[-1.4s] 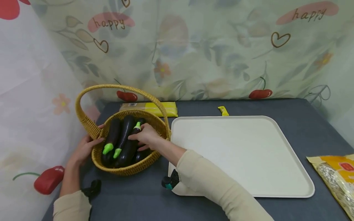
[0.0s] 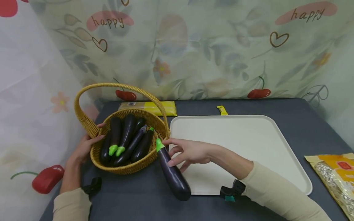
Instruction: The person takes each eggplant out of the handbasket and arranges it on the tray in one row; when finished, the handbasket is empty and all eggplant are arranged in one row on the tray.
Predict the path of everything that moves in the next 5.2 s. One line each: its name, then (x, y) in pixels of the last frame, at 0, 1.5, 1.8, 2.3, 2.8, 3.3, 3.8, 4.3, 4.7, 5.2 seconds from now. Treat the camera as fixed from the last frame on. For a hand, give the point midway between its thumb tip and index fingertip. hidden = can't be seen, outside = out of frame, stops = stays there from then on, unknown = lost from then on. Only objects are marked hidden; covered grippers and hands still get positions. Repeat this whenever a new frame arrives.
dark purple eggplant with green stem: (173, 172) (176, 144) stops
dark purple eggplant with green stem: (127, 133) (127, 133) (127, 133) (127, 133) (127, 133) (127, 133) (126, 132) (127, 131) (127, 127) (137, 138)
right hand: (165, 149) (183, 125) (181, 125) (148, 134) (136, 127) (134, 127) (130, 128) (131, 127) (132, 124) (143, 133)

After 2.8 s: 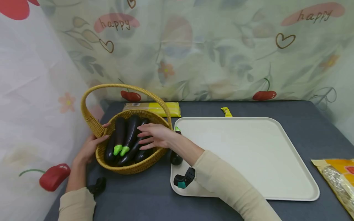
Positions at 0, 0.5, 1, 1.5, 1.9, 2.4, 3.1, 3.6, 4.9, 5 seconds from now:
dark purple eggplant with green stem: (132, 133) (132, 133) (131, 132) (132, 131) (132, 126) (142, 137) (182, 161) (196, 144) (189, 141) (189, 141)
right hand: (140, 127) (138, 127) (135, 128) (136, 127) (137, 124) (148, 133) (184, 154) (196, 141) (197, 130) (198, 129)

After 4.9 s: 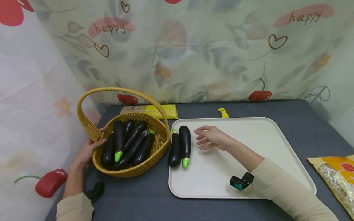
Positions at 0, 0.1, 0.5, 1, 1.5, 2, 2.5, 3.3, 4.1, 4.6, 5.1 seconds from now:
dark purple eggplant with green stem: (119, 139) (119, 139) (119, 139) (119, 139) (119, 139) (119, 139) (119, 139) (119, 139) (121, 131) (131, 140) (152, 154)
right hand: (194, 131) (195, 130) (186, 134) (160, 141) (142, 139) (131, 135) (126, 132) (123, 134) (125, 126) (135, 133) (155, 146)

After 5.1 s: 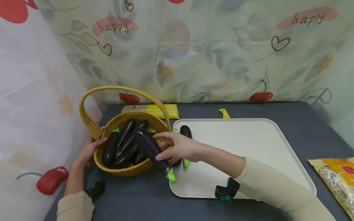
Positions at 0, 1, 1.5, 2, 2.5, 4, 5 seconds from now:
dark purple eggplant with green stem: (154, 152) (204, 143) (201, 143) (197, 142) (193, 132) stops
right hand: (156, 145) (203, 138) (200, 137) (199, 136) (204, 131) (141, 129) (148, 126)

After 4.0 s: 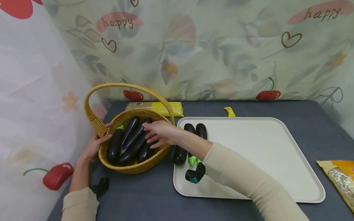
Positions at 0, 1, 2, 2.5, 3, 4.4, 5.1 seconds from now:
dark purple eggplant with green stem: (148, 149) (148, 149) (144, 144) (144, 142) (141, 131) (186, 161) (215, 147)
right hand: (146, 127) (152, 124) (148, 128) (146, 128) (142, 112) (173, 134) (207, 129)

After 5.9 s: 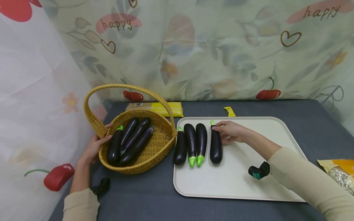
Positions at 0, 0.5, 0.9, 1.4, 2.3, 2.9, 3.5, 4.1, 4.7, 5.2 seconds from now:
right hand: (211, 128) (209, 128) (209, 128) (211, 127) (206, 121) (182, 128) (149, 136) (134, 131) (123, 137) (119, 139)

